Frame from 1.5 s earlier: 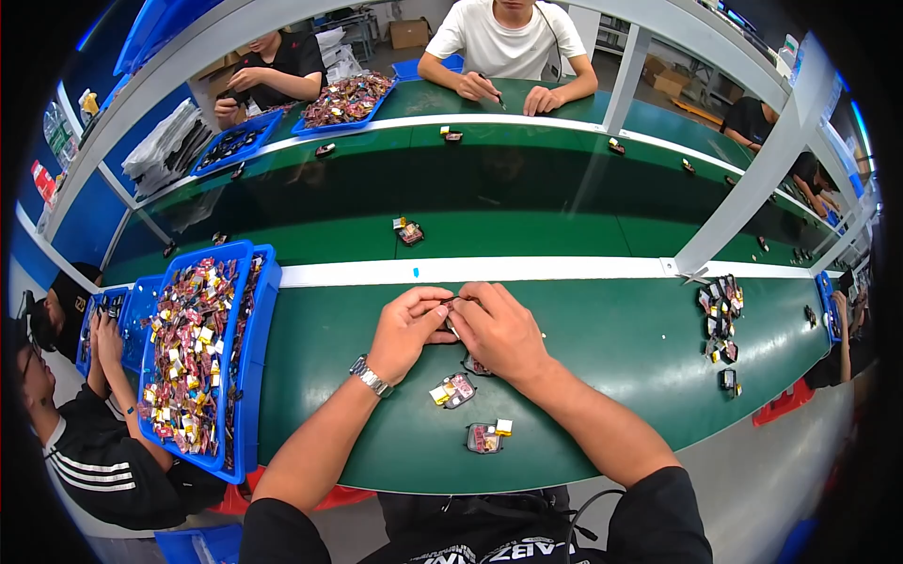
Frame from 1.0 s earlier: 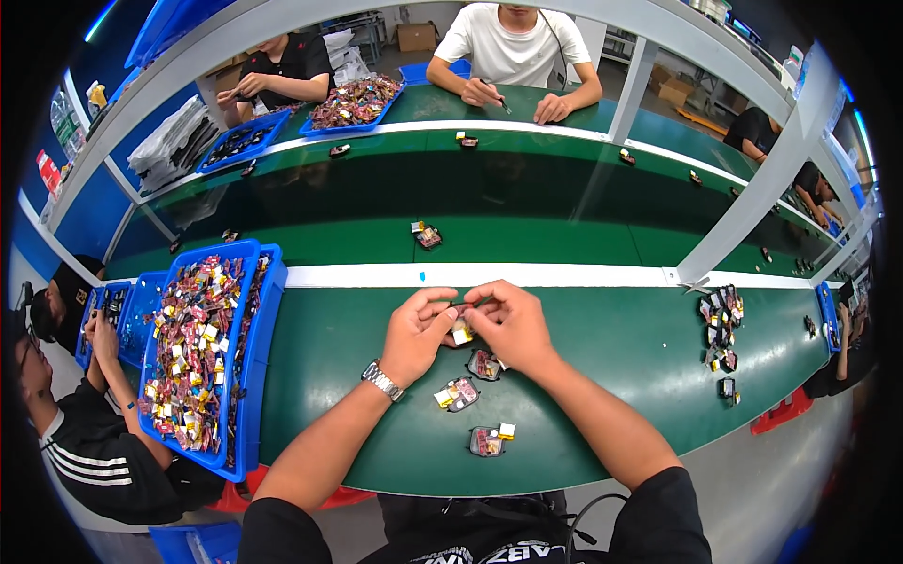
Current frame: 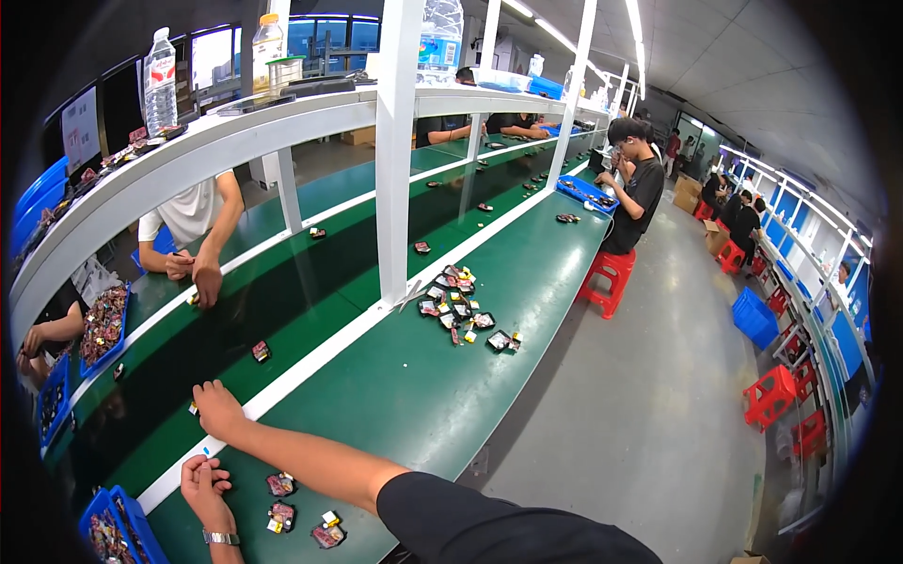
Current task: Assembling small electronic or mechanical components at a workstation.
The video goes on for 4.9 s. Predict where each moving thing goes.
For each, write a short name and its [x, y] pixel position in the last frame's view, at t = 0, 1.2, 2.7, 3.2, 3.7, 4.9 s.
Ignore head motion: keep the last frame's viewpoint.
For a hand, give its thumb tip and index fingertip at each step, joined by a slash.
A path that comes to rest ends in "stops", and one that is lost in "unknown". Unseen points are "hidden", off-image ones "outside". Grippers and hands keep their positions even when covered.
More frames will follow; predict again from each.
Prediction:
black casing with circuit board and battery: [195, 407] [225, 466] [241, 456] [230, 464] [235, 459] [228, 463]
left hand: [201, 462]/[202, 457] [221, 481]/[212, 456] [246, 472]/[241, 450] [240, 474]/[235, 454] [238, 473]/[236, 454] [232, 472]/[233, 459]
right hand: [207, 413]/[202, 397] [240, 477]/[231, 466] [258, 473]/[252, 467] [252, 474]/[247, 469] [252, 473]/[243, 466] [248, 472]/[239, 468]

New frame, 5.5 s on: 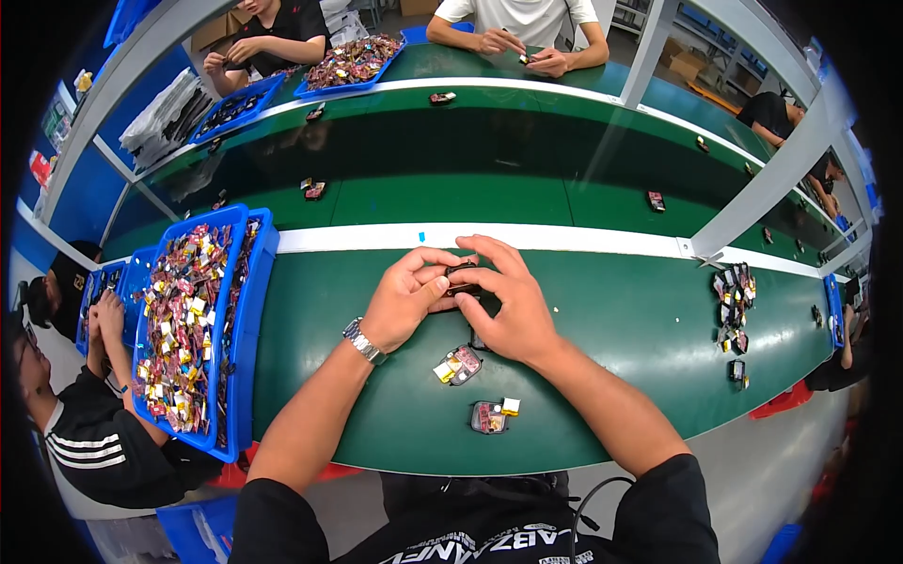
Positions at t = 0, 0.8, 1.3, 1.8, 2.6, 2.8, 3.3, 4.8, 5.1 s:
black casing with circuit board and battery: [463, 278] [455, 277] [454, 281] [461, 287] [519, 212] [535, 198] [594, 202] stops
black casing with circuit board and battery: [478, 343] [478, 343] [478, 343] [478, 343] [478, 343] [478, 343] [480, 330] [456, 289] [459, 285]
left hand: [445, 278]/[454, 261] [445, 275]/[452, 259] [449, 275]/[454, 260] [449, 278]/[455, 267] [439, 269]/[439, 243] [441, 267]/[448, 254] [448, 270]/[458, 262] [452, 274]/[471, 264] [454, 290]/[471, 262]
right hand: [465, 298]/[458, 280] [467, 290]/[464, 271] [466, 286]/[461, 268] [462, 282]/[463, 267] [535, 204]/[535, 201] [544, 195]/[554, 179] [498, 349]/[487, 302] [474, 302]/[470, 292] [470, 295]/[470, 287]

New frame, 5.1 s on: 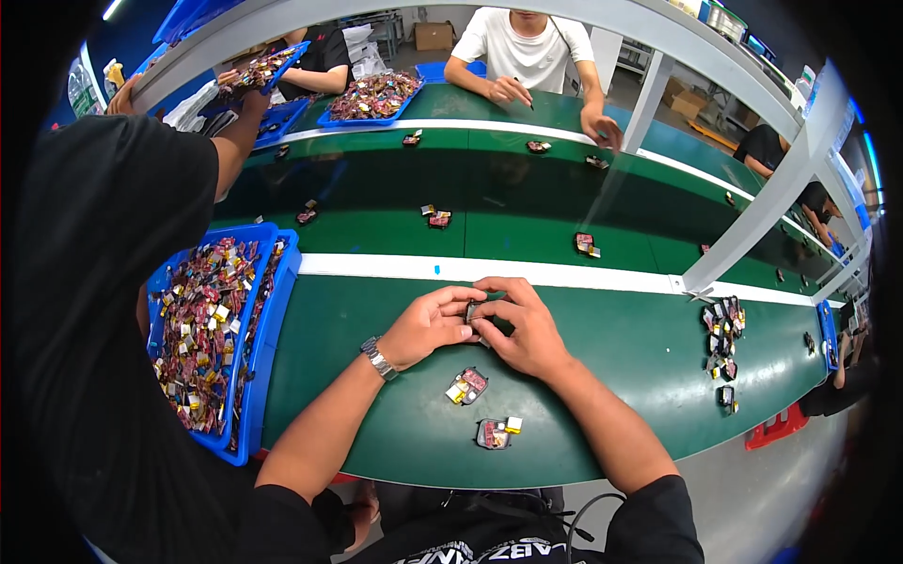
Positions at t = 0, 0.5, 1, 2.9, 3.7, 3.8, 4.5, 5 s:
right hand: [481, 324]/[481, 317] [481, 330]/[480, 325] [479, 325]/[476, 316] [475, 330]/[466, 314] [481, 316]/[480, 305] [480, 317]/[479, 305] [481, 316]/[483, 307] [476, 313]/[477, 296]

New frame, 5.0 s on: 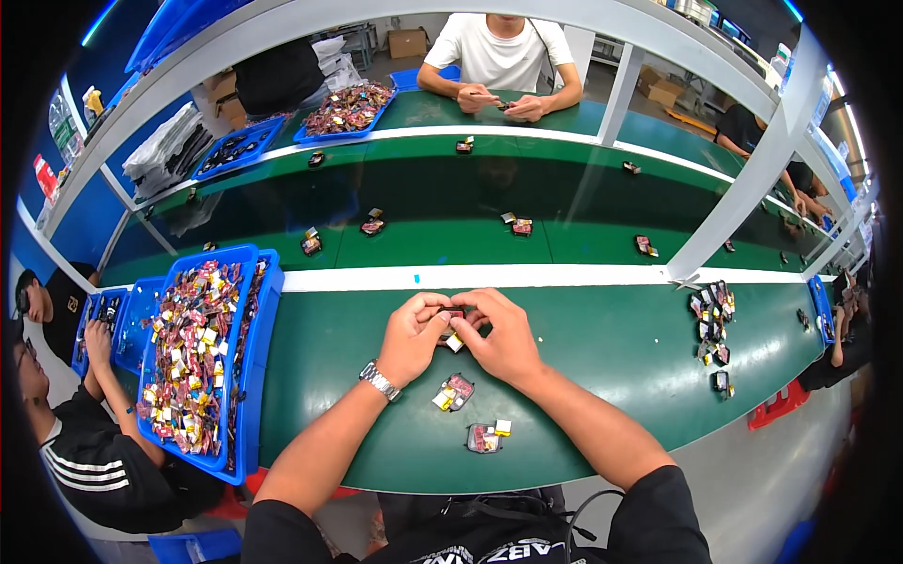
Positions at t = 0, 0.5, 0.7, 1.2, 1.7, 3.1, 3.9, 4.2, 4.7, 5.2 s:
black casing with circuit board and battery: [454, 323] [463, 243] stops
black casing with circuit board and battery: [521, 226] [532, 228] [535, 228] [513, 270] [456, 335] [460, 330] stops
left hand: [447, 314]/[451, 303] [446, 314]/[451, 300] [447, 314]/[454, 305] [429, 295]/[442, 303] [447, 323]/[462, 312] [455, 341]/[462, 313] [449, 331]/[458, 313] [447, 326]/[455, 313] stops
right hand: [459, 319]/[460, 302] [492, 229]/[505, 213] [530, 230]/[562, 215] [503, 274]/[517, 241] [475, 344]/[465, 305] [472, 342]/[473, 336] [466, 342]/[467, 336] [462, 342]/[463, 334] [463, 342]/[456, 326] [463, 341]/[458, 327]

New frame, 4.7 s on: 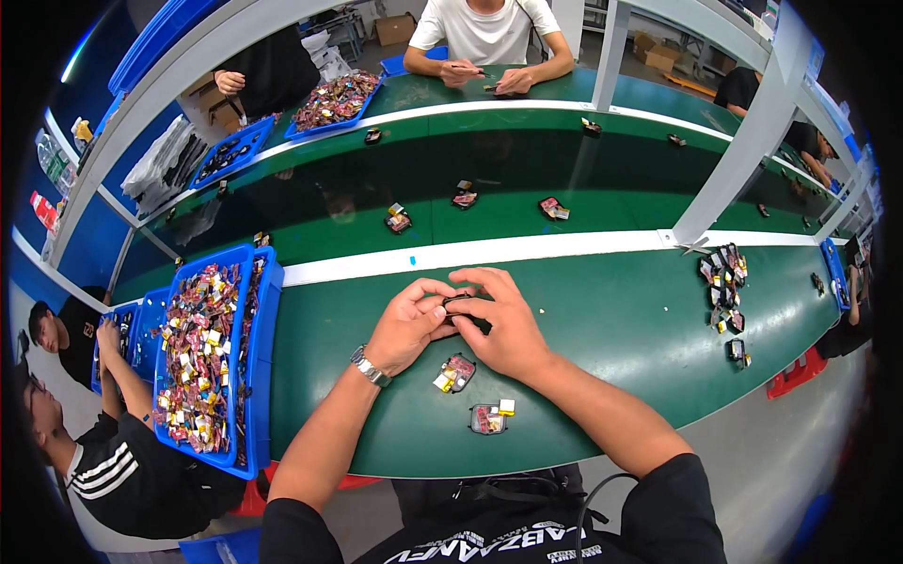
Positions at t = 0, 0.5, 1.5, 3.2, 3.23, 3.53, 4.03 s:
black casing with circuit board and battery: [457, 307] [452, 305] [443, 304] [541, 215] stops
black casing with circuit board and battery: [464, 197] [464, 197] [464, 197] [539, 185] [538, 184] [469, 306] [460, 335]
black casing with circuit board and battery: [398, 220] [398, 220] [398, 220] [398, 220] [398, 220] [398, 220] [461, 216]
left hand: [441, 305]/[446, 290] [433, 306]/[439, 289] [440, 300]/[447, 285] [450, 304]/[457, 290] [449, 302]/[457, 289] [444, 291]/[450, 280] [456, 286]/[460, 275]
right hand: [458, 322]/[448, 305] [457, 321]/[450, 306] [461, 310]/[458, 298] [531, 200]/[542, 174] [532, 199]/[543, 173] [497, 323]/[495, 279] [492, 218]/[499, 182]

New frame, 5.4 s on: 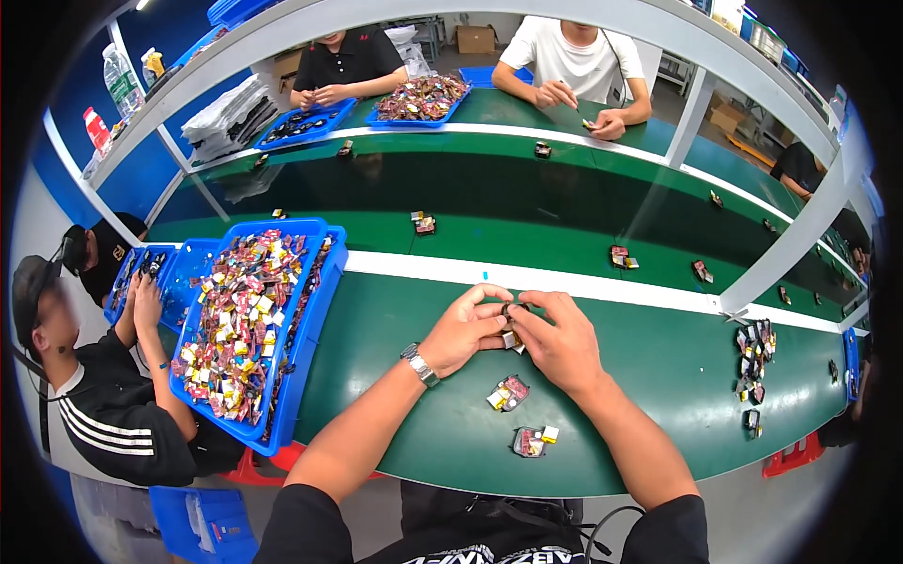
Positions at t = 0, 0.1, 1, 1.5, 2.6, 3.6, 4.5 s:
black casing with circuit board and battery: [511, 321] [514, 319] [562, 349] [557, 334] [557, 322] [557, 320] [546, 325]
left hand: [506, 318]/[514, 298] [509, 319]/[518, 296] [527, 319]/[536, 294] [515, 340]/[527, 309] [506, 329]/[517, 313] stops
right hand: [523, 324]/[518, 310] [524, 324]/[520, 312] [539, 325]/[537, 317] [525, 335]/[527, 328] [520, 341]/[517, 328] [519, 336]/[514, 324] [526, 332]/[527, 321]

